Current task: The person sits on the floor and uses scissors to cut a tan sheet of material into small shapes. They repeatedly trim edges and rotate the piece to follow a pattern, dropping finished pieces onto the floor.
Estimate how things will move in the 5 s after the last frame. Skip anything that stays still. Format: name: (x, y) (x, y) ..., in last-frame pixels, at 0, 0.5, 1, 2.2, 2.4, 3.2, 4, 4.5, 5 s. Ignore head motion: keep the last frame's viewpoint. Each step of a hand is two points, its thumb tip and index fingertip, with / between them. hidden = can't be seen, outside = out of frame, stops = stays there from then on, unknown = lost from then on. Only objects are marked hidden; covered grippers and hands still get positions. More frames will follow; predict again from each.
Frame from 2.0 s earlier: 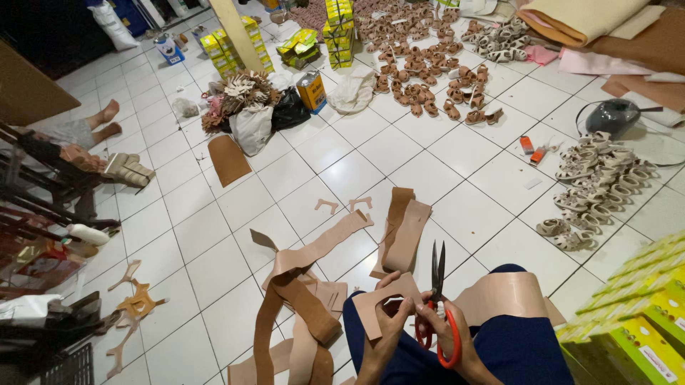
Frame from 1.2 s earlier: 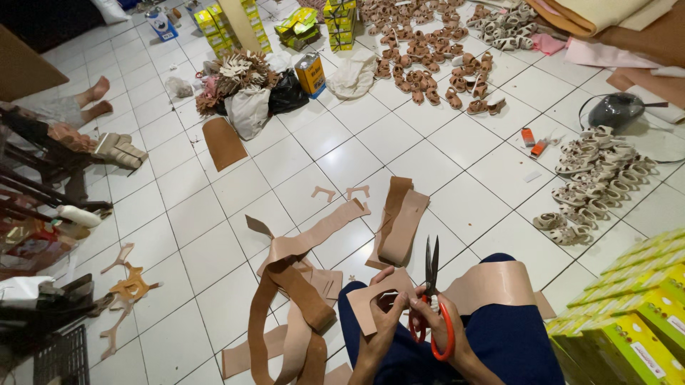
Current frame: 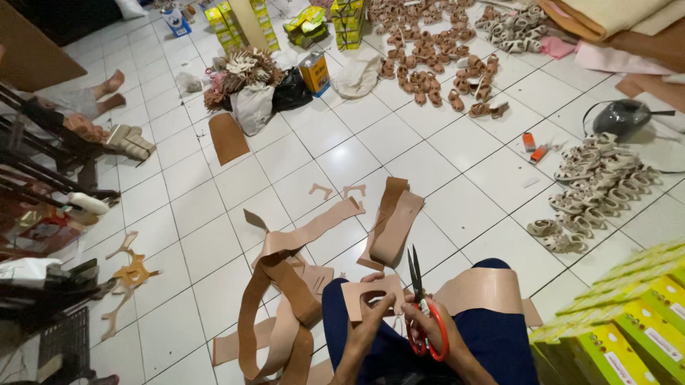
orange-handled scissors: (422, 303) (427, 298) (420, 293) (428, 297) (426, 291) (444, 308) (425, 312) (423, 311) (422, 324)
small tan cut-out piece: (372, 288) (380, 285) (373, 283) (375, 261) (369, 267) (374, 274) (381, 287) (377, 284) (361, 273)
left hand: (393, 292)/(382, 269) (399, 296)/(389, 273) (392, 295)/(383, 271) (395, 269)/(385, 250) (388, 271)/(378, 253) (395, 283)/(382, 261) (399, 298)/(390, 276) (397, 294)/(386, 272) (382, 277)/(371, 256)
right hand: (402, 301)/(399, 298) (408, 299)/(404, 295) (402, 297)/(400, 288) (416, 298)/(415, 298) (407, 291)/(406, 299) (427, 310)/(428, 314) (410, 314)/(411, 316) (409, 314)/(410, 315) (408, 326)/(410, 330)

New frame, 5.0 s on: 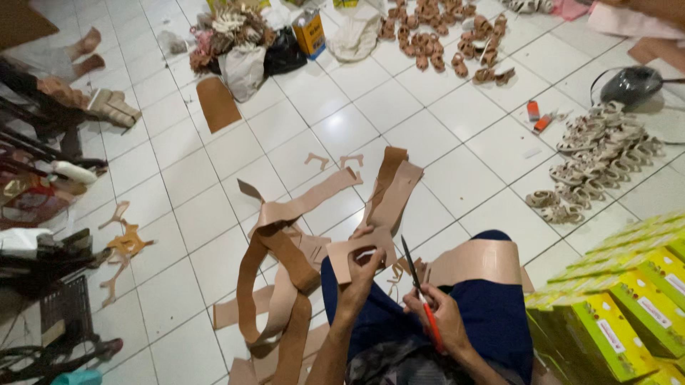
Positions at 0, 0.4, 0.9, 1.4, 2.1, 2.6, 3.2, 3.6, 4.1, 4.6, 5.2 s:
small tan cut-out piece: (361, 244) (350, 229) (361, 238) (362, 241) (377, 265) (386, 268) (386, 270) (369, 249) (373, 246) (384, 233) (394, 239)
left hand: (382, 248)/(371, 227) (374, 234)/(360, 211) (386, 246)/(373, 221) (390, 248)/(378, 223) (395, 264)/(390, 251) (402, 267)/(394, 257) (402, 274)/(395, 256) (392, 264)/(388, 244) (400, 267)/(386, 244) (396, 267)/(381, 235) (397, 268)/(394, 247)
right hand: (406, 296)/(408, 299) (414, 289)/(406, 291) (407, 292)/(398, 284) (409, 294)/(405, 298) (408, 295)/(405, 307) (410, 297)/(404, 303) (414, 291)/(410, 301) (413, 301)/(406, 302) (411, 296)/(403, 294) (414, 305)/(408, 305) (412, 304)/(403, 300)

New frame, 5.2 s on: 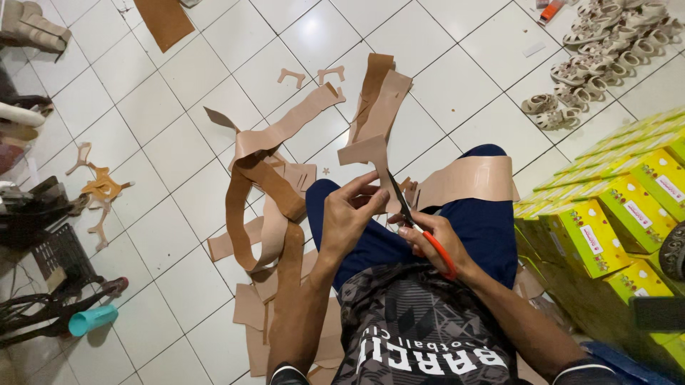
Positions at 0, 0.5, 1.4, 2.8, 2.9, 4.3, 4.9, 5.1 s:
small tan cut-out piece: (380, 163) (385, 174) (390, 198) (391, 218) (391, 218) (356, 203) (364, 209) (365, 211)
left hand: (385, 194)/(381, 171) (390, 191)/(377, 172) (379, 182)/(363, 158) (390, 205)/(377, 176) (387, 206)/(374, 177) (374, 195)/(371, 174) (383, 200)/(384, 186) (385, 200)/(385, 186)
right hand: (401, 228)/(391, 223) (404, 229)/(403, 239) (405, 234)/(399, 241) (404, 230)/(399, 222) (405, 230)/(399, 228) (403, 227)/(397, 230) (407, 230)/(395, 235) (410, 229)/(399, 237)

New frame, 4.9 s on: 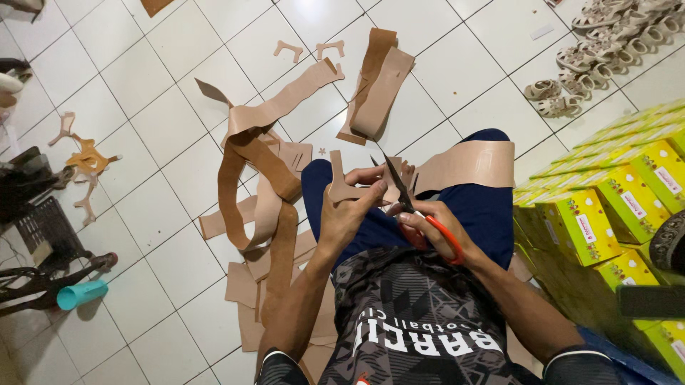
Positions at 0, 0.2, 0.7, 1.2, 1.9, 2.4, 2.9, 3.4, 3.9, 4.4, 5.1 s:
orange-handled scissors: (412, 207) (413, 208) (413, 207) (422, 216) (455, 223) (445, 231) (424, 243) (419, 234) (413, 230) (413, 227) (410, 214)
small tan cut-out piece: (362, 191) (363, 193) (374, 194) (310, 173) (353, 103) stops
long wide tan strip: (467, 166) (467, 166) (467, 166) (467, 166) (469, 165) (435, 178) (417, 160) (403, 175) (414, 176) (415, 180) (455, 176)
left hand: (383, 183)/(384, 169) (384, 183)/(385, 169) (392, 180)/(390, 166) (331, 143)/(322, 123) (418, 158)/(419, 158) (390, 183)/(394, 177) (389, 173)/(391, 169) (372, 192)/(372, 187) (388, 198)/(385, 195) (390, 199)/(385, 193) (370, 191)/(365, 181)
right hand: (404, 214)/(392, 219) (408, 214)/(396, 221) (404, 209)/(400, 226) (415, 218)/(409, 232) (446, 220)/(437, 232) (439, 228)/(423, 227) (423, 245)/(404, 239) (413, 234)/(400, 231) (403, 233)/(396, 223) (406, 227)/(402, 245) (408, 216)/(392, 221)

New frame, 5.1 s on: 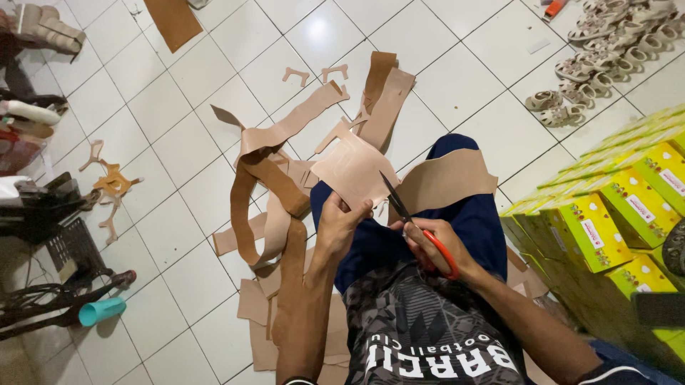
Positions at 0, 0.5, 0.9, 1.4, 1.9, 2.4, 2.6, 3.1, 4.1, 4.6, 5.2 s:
orange-handled scissors: (411, 222) (398, 228) (403, 232) (406, 230) (412, 234) (413, 233) (412, 233) (409, 237) (410, 238) (411, 233) (409, 239)
squarish tan piece: (352, 169) (333, 176) (364, 170) (399, 174) (401, 177) (407, 186) (405, 184) (400, 183) (397, 187) (401, 192) (387, 199)
left hand: (370, 200)/(366, 191) (355, 211)/(352, 199) (362, 198)/(355, 187) (370, 198)/(364, 172) (368, 193)/(368, 175) (375, 203)/(377, 190) (375, 206)/(377, 194) (380, 213)/(379, 203) (386, 213)/(379, 192) (383, 207)/(376, 186) (368, 200)/(366, 183)
right hand: (408, 224)/(393, 231) (395, 230)/(380, 240) (394, 235)/(395, 249) (399, 235)/(391, 240) (400, 241)/(410, 254) (403, 239)/(391, 241) (401, 239)/(390, 245) (401, 244)/(397, 255) (401, 250)/(394, 253) (402, 241)/(392, 240) (395, 247)/(387, 247)

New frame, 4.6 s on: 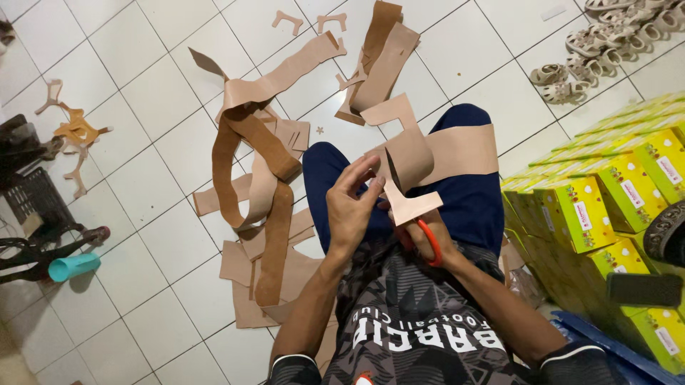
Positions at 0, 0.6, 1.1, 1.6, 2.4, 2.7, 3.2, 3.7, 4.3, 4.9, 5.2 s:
orange-handled scissors: (407, 206) (404, 212) (398, 213) (394, 212) (387, 205) (378, 215) (384, 207) (405, 182) (410, 188) (399, 196) (402, 197)
squarish tan piece: (401, 164) (387, 170) (380, 174) (376, 172) (358, 175) (325, 171) (333, 177) (357, 196) (337, 149) (335, 157) (338, 157)
left hand: (382, 178)/(376, 155) (367, 169)/(365, 152) (364, 181)/(364, 164) (367, 186)/(363, 173) (345, 180)/(349, 173) (321, 166)/(319, 161) (338, 174)/(332, 164) (363, 191)/(363, 181) (363, 156)/(350, 131) (363, 159)/(350, 135) (366, 159)/(354, 138)
right hand: (397, 214)/(386, 212) (390, 220)/(380, 218) (393, 218)/(380, 222) (388, 218)/(376, 228) (381, 214)/(384, 228) (369, 220)/(371, 232) (379, 210)/(373, 223) (390, 199)/(391, 200) (395, 197)/(397, 182) (391, 203)/(384, 201) (391, 204)/(393, 211)

